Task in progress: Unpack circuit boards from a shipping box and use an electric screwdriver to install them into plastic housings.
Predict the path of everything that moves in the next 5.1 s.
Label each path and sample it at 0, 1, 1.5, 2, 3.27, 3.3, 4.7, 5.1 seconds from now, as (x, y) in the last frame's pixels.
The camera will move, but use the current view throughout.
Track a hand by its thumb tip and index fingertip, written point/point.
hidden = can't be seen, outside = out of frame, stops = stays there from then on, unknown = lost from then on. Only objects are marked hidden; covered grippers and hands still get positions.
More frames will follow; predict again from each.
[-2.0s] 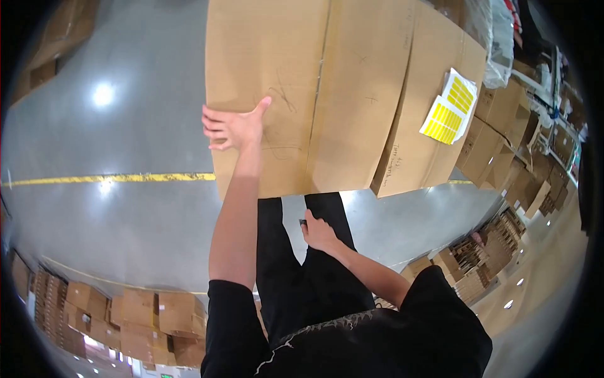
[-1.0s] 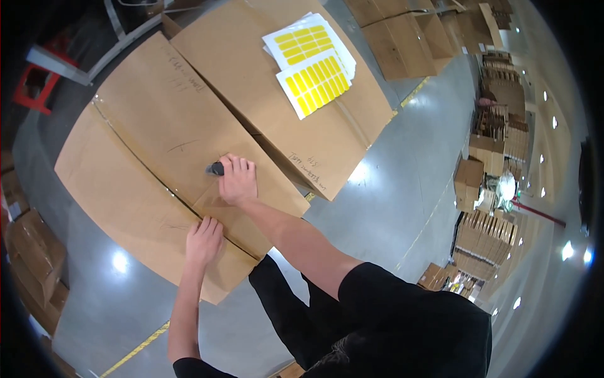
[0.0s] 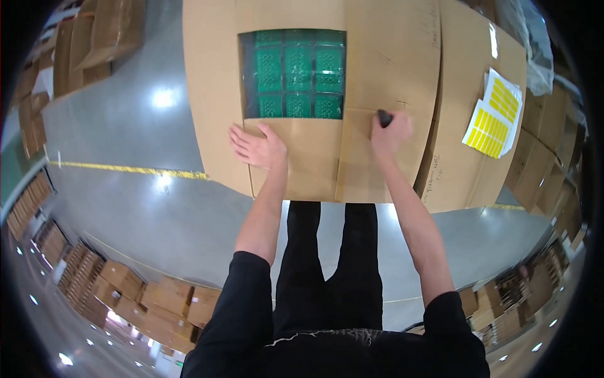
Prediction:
large cardboard shipping box: (326, 90) (336, 107) (325, 105) (315, 134) (331, 95) stops
small black cutter: (384, 118) (503, 223) (350, 118) (379, 221) (402, 200) (402, 200) (498, 276) (529, 269)
clear plastic tray cover: (297, 76) (297, 76) (297, 76) (297, 76) (363, 126) (365, 130) hidden (562, 277)
left hand: (260, 124)/(232, 126) (263, 121)/(234, 123) (264, 123)/(236, 123) (253, 211)/(267, 223) (271, 171)/(279, 164) (271, 171)/(279, 160) unknown
right hand: (373, 118)/(386, 111) (494, 218)/(500, 222) (355, 129)/(361, 123) (375, 223)/(377, 213) (393, 207)/(400, 194) (395, 206)/(403, 193) (501, 276)/(500, 268) (533, 270)/(533, 259)

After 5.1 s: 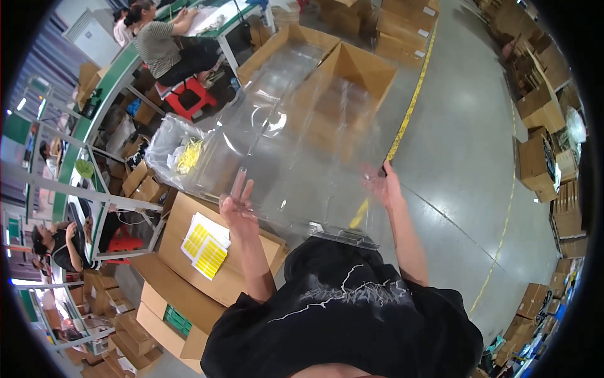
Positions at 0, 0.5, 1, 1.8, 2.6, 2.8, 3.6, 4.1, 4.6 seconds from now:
large cardboard shipping box: (175, 319) (175, 319) (175, 319) (175, 319) (175, 319) (175, 319) (175, 319) (175, 319) (186, 325)
small black cutter: (384, 170) (347, 70) (323, 54) hidden hidden hidden hidden (246, 234) (195, 315)
clear plastic tray cover: (297, 156) (305, 56) (294, 49) (293, 60) (285, 59) (286, 63) stops
left hand: (226, 197)/(233, 200) (256, 130)/(257, 133) (304, 210)/(310, 211) (297, 201)/(299, 203) (333, 220)/(335, 221) (325, 220)/(328, 221) (293, 250)/(295, 248) (373, 287)/(373, 283) (333, 330)/(334, 326)
right hand: (384, 161)/(371, 163) (331, 63)/(334, 64) (315, 49)/(318, 53) (313, 63)/(310, 71) (304, 62)/(305, 64) (301, 64)/(303, 65) (334, 159)/(334, 161) (251, 239)/(251, 241) (199, 322)/(196, 318)

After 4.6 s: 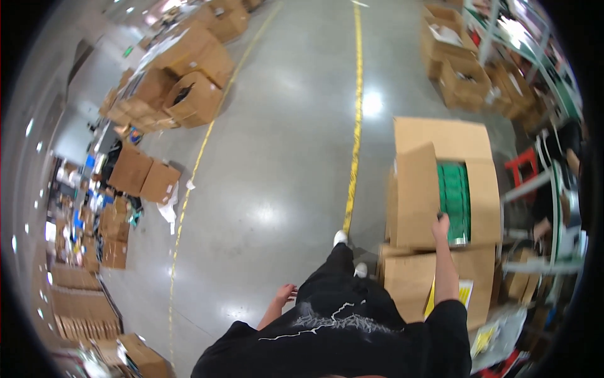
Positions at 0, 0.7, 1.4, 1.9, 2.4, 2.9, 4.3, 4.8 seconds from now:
large cardboard shipping box: (444, 189) (443, 187) (420, 215) (420, 215) (420, 215) (420, 215) (382, 217) (450, 222)
small black cutter: (440, 216) (418, 231) (418, 253) (448, 213) (446, 196) stops
tray of green circuit boards: (454, 201) (454, 201) (431, 204) (430, 202) (426, 204) (424, 210) (440, 201) (437, 199)
left hand: (295, 287)/(297, 287) (406, 158)/(408, 161) (405, 204)/(391, 208) (402, 199)/(400, 203) (398, 204)/(399, 205) (399, 207)/(399, 208) (404, 192)/(404, 194) (405, 197)/(401, 191)
right hand: (433, 215)/(438, 216) (406, 246)/(409, 246) (404, 273)/(404, 273) (442, 230)/(447, 234) (439, 212)/(449, 215) (446, 240)/(456, 240) (423, 259)/(433, 270) (426, 262)/(435, 265)

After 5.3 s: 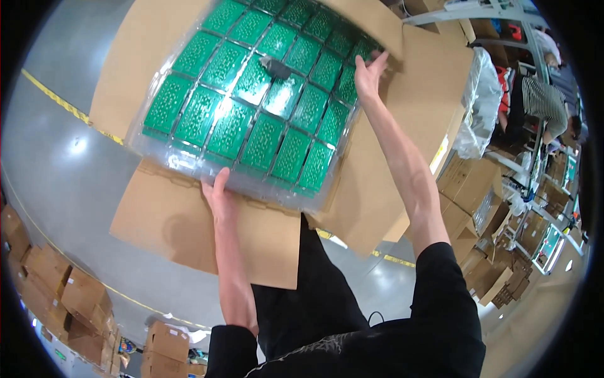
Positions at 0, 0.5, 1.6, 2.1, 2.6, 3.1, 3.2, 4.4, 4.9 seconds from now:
tray of green circuit boards: (264, 90) (281, 76) (281, 71) (300, 66) (297, 72) (308, 74) (305, 76) (332, 91) (357, 129)
left hand: (235, 166)/(220, 153) (237, 178)/(222, 168) (221, 185)/(223, 165) (218, 201)/(216, 185) (214, 205)/(218, 193) (208, 203)/(215, 192) (207, 196)/(216, 186) (162, 50)/(186, 47) outside
right hand: (375, 51)/(395, 47) (389, 2)/(392, 2) outside (375, 7)/(384, 14) (370, 7)/(365, 24) (383, 14)/(380, 30) (380, 11)/(375, 28) (443, 149)/(429, 137) (370, 282)/(369, 256)

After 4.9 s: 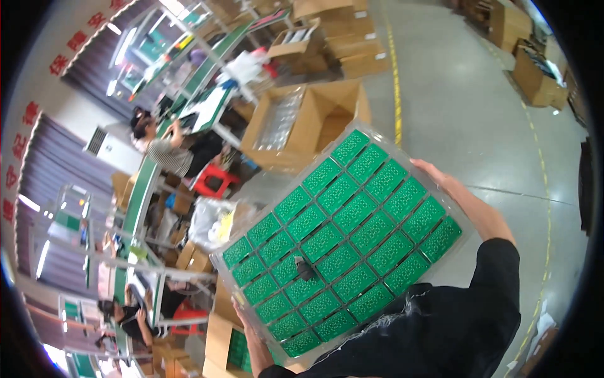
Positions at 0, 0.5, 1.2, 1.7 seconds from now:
tray of green circuit boards: (340, 246) (336, 225) (346, 207) (292, 256)
left hand: (231, 299)/(237, 289) (245, 195)/(259, 194) (273, 156)/(288, 157) (219, 258)/(230, 243)
right hand: (412, 161)/(404, 172) (457, 234)/(444, 228) (455, 264)/(447, 251) (453, 248)/(442, 230)

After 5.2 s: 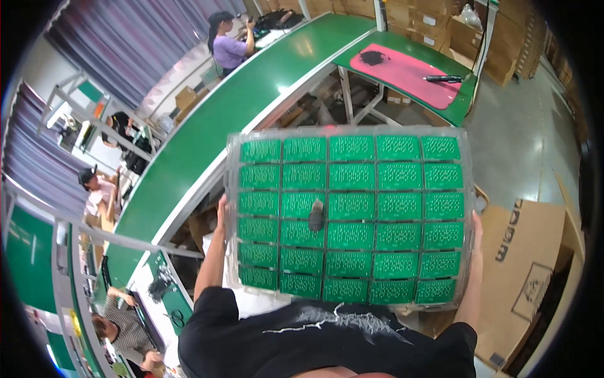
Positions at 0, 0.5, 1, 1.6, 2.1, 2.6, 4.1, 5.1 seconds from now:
tray of green circuit boards: (349, 217) (349, 227) (372, 223) (364, 230) (371, 223) (357, 217) (337, 202) (335, 202)
left hand: (222, 197)/(237, 194) (234, 193)/(250, 202) (248, 157)/(259, 159) (256, 150)/(262, 149) (263, 153)/(279, 163) (237, 155)/(245, 149) (231, 174)/(247, 172) (241, 170)/(259, 168)
right hand: (476, 214)/(461, 208) (472, 238)/(459, 238) (478, 267)/(467, 255) (462, 255)/(450, 247) (476, 280)/(466, 272) (459, 234)/(447, 225) (465, 215)/(450, 209) (489, 224)/(483, 218)

